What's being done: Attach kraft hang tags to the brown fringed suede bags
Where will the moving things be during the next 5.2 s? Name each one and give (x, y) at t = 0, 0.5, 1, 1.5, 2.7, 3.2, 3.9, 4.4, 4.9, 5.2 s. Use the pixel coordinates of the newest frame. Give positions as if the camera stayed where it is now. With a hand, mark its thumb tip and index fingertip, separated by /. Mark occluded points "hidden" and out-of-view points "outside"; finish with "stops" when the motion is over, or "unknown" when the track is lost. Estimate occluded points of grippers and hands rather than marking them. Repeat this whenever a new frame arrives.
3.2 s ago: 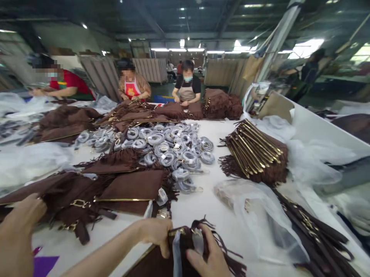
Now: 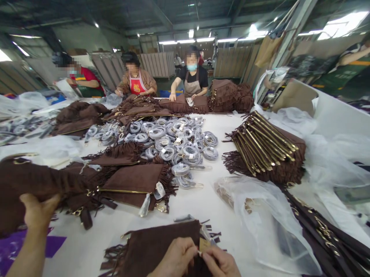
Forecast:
brown fringed suede bag: (159, 248) (164, 250) (169, 255) (166, 259) (166, 261) stops
left hand: (193, 247)/(194, 258) (198, 229)/(200, 228) (194, 237)/(195, 235) (193, 240)/(195, 236) (192, 243)/(195, 238) (191, 240)/(193, 239) (190, 242)/(193, 239) stops
right hand: (205, 252)/(203, 262) (214, 238)/(210, 240) (205, 233)/(201, 238) (203, 232)/(200, 238) (200, 231)/(198, 242) (203, 235)/(199, 240) (200, 238)/(199, 245) stops

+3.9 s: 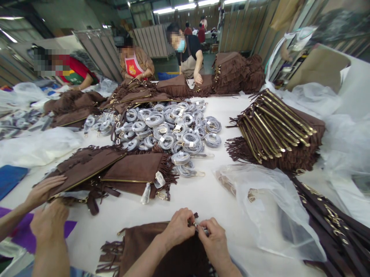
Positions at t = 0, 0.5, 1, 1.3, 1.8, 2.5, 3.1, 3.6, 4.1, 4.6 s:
left hand: (190, 228)/(193, 226) (190, 229)/(193, 224) (189, 230)/(194, 224) (188, 231)/(193, 224) (189, 228)/(193, 225) (188, 235)/(192, 231) (185, 238)/(192, 229) (187, 237)/(192, 231) (187, 240)/(192, 235) (188, 248)/(193, 235)
right hand: (200, 225)/(199, 231) (198, 225)/(198, 233) (199, 226)/(201, 234) (199, 225)/(200, 232) (198, 223)/(200, 232) (197, 229)/(195, 236) (196, 230)/(192, 233) (198, 231)/(192, 230) (198, 232)/(193, 232) (199, 237)/(191, 240)

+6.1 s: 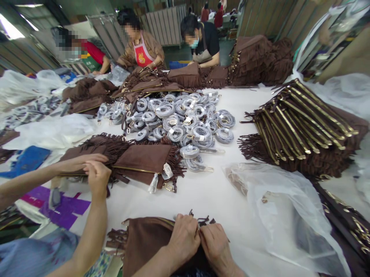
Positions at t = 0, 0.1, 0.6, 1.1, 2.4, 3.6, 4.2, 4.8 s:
brown fringed suede bag: (166, 248) (166, 248) (167, 244) (167, 244) (167, 241) stops
left hand: (192, 231)/(197, 234) (193, 230)/(197, 234) (191, 228)/(197, 234) (193, 229)/(201, 228) (194, 221)/(198, 227) (194, 216)/(195, 224) (195, 224)/(197, 220) (195, 223)/(197, 220)
right hand: (203, 231)/(199, 237) (203, 232)/(199, 237) (204, 232)/(198, 234) (206, 232)/(202, 232) (207, 226)/(205, 235) (206, 226)/(205, 235) (204, 220)/(203, 226) (204, 220)/(201, 225)

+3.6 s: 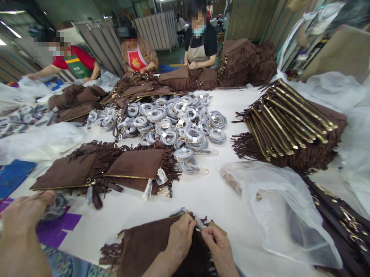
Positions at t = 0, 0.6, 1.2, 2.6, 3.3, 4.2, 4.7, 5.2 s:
left hand: (191, 220)/(192, 228) (192, 228)/(194, 223) stops
right hand: (203, 230)/(203, 239) (201, 223)/(200, 229) (201, 223)/(198, 229) (201, 222)/(199, 232) (201, 221)/(199, 229) (200, 223)/(196, 227) (200, 221)/(200, 231) (200, 219)/(201, 229)

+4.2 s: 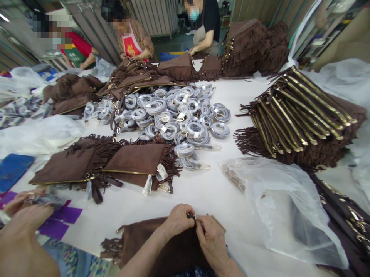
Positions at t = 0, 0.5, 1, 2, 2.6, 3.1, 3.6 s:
left hand: (191, 222)/(195, 220) (191, 223)/(196, 220) (192, 222)/(196, 220) (190, 221)/(193, 224) (189, 224)/(194, 227) (186, 237)/(190, 234) (190, 228)/(191, 235)
right hand: (201, 220)/(196, 224) (200, 219)/(200, 228) (201, 216)/(201, 226) (200, 221)/(195, 225) (197, 221)/(197, 223) (196, 231)/(196, 235) (199, 236)/(195, 239)

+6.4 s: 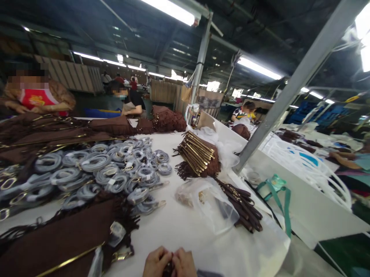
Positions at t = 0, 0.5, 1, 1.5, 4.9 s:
brown fringed suede bag: (168, 272) outside outside outside (61, 244)
left hand: (173, 249)/(170, 260) (169, 255)/(166, 261) (163, 241)/(160, 247) (164, 241)/(160, 248) (47, 268)/(72, 235)
right hand: (171, 255)/(171, 257) (172, 253)/(172, 264) (183, 271)/(175, 257) (178, 252)/(172, 255) unknown

